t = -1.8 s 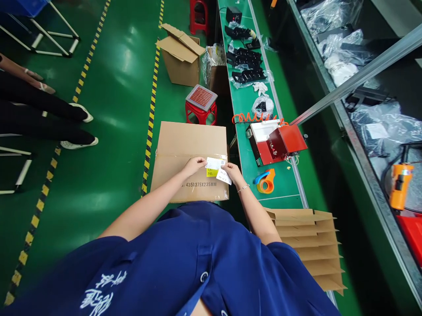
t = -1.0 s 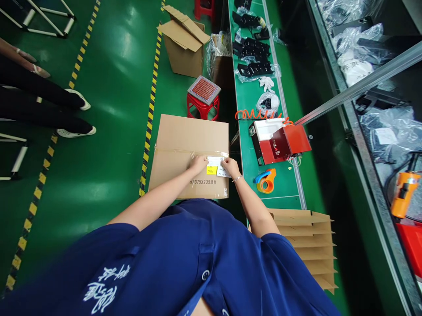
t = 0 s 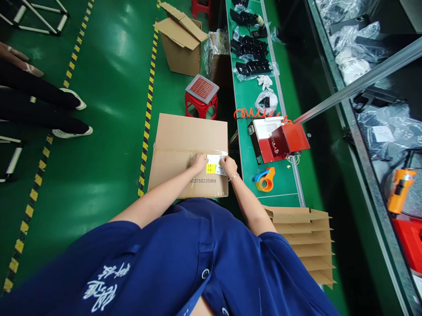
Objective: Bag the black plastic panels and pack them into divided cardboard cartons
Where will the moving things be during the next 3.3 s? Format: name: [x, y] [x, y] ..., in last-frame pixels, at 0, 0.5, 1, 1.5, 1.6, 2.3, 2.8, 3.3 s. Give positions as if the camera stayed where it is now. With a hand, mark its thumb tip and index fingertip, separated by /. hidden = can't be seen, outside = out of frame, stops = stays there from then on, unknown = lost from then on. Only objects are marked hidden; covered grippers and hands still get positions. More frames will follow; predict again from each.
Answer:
white printed paper slip: [222, 169] [222, 170] [233, 173] [222, 170] [221, 164] [214, 176] [214, 165] [215, 164]
left hand: [207, 161]/[207, 163] [207, 160]/[206, 161] [214, 170]/[220, 164] [217, 167]/[217, 169] [218, 170]/[217, 171] [208, 177]/[208, 175] [207, 169]/[206, 163] [209, 168]/[205, 161]
right hand: [222, 160]/[222, 163] [222, 160]/[222, 163] [234, 161]/[234, 168] [228, 164]/[228, 163] [229, 164]/[228, 161] [223, 174]/[225, 178] [223, 168]/[223, 170] [224, 167]/[223, 170]

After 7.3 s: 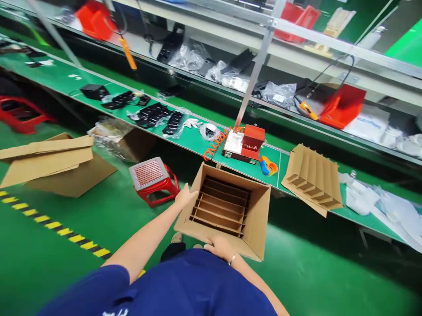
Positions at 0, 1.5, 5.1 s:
open cardboard carton with dividers: [223, 209] [212, 241] hidden
left hand: [196, 194]/[189, 188] [175, 228]/[177, 230] unknown
right hand: [208, 246]/[205, 241] [214, 194]/[218, 194] unknown

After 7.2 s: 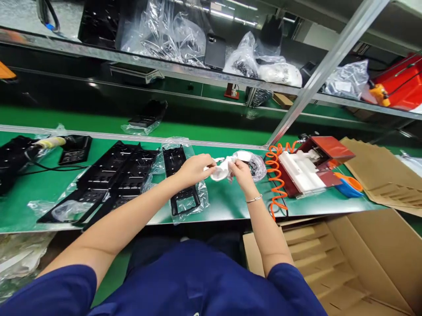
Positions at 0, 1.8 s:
left hand: [216, 169]/[215, 168] [227, 207]/[229, 210]
right hand: [229, 162]/[229, 168] [248, 158]/[237, 150]

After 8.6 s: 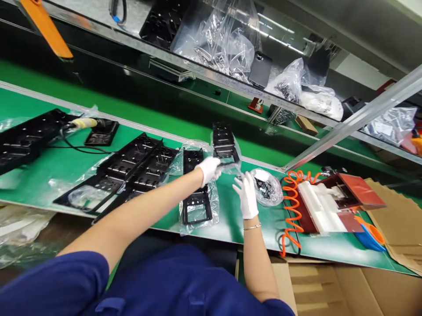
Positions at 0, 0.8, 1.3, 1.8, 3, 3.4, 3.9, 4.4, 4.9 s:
open cardboard carton with dividers: [323, 291] [323, 291] [323, 291] [323, 291] [323, 291] outside outside outside outside
right hand: [245, 181]/[246, 172] [253, 212]/[253, 205] [202, 205]/[202, 206] [241, 192]/[242, 195] [301, 242]/[311, 230] outside outside [293, 289]/[297, 285] [245, 217]/[241, 212]

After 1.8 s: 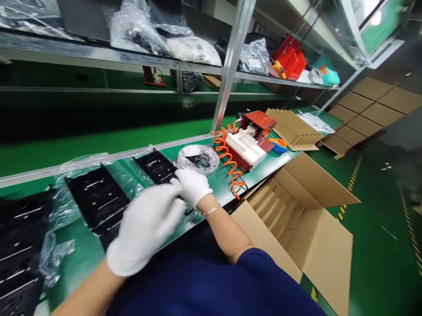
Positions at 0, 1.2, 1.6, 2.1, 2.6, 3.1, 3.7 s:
open cardboard carton with dividers: [284, 215] [284, 215] [281, 217] [285, 228] [282, 215] [266, 212] [266, 212]
black plastic panel: [158, 169] [158, 169] [158, 169] [158, 169] [158, 169] [165, 179] [167, 209]
left hand: [179, 194]/[181, 186] [216, 223]/[213, 227] [197, 214]/[194, 210] [197, 229]/[200, 226] [197, 229]/[202, 226] [168, 225]/[175, 222] [62, 215]/[78, 191]
right hand: [168, 179]/[174, 181] [238, 181]/[241, 168] [259, 234]/[264, 236] [255, 233]/[261, 240] [253, 211]/[255, 206] [193, 195]/[189, 193] [238, 196]/[232, 195]

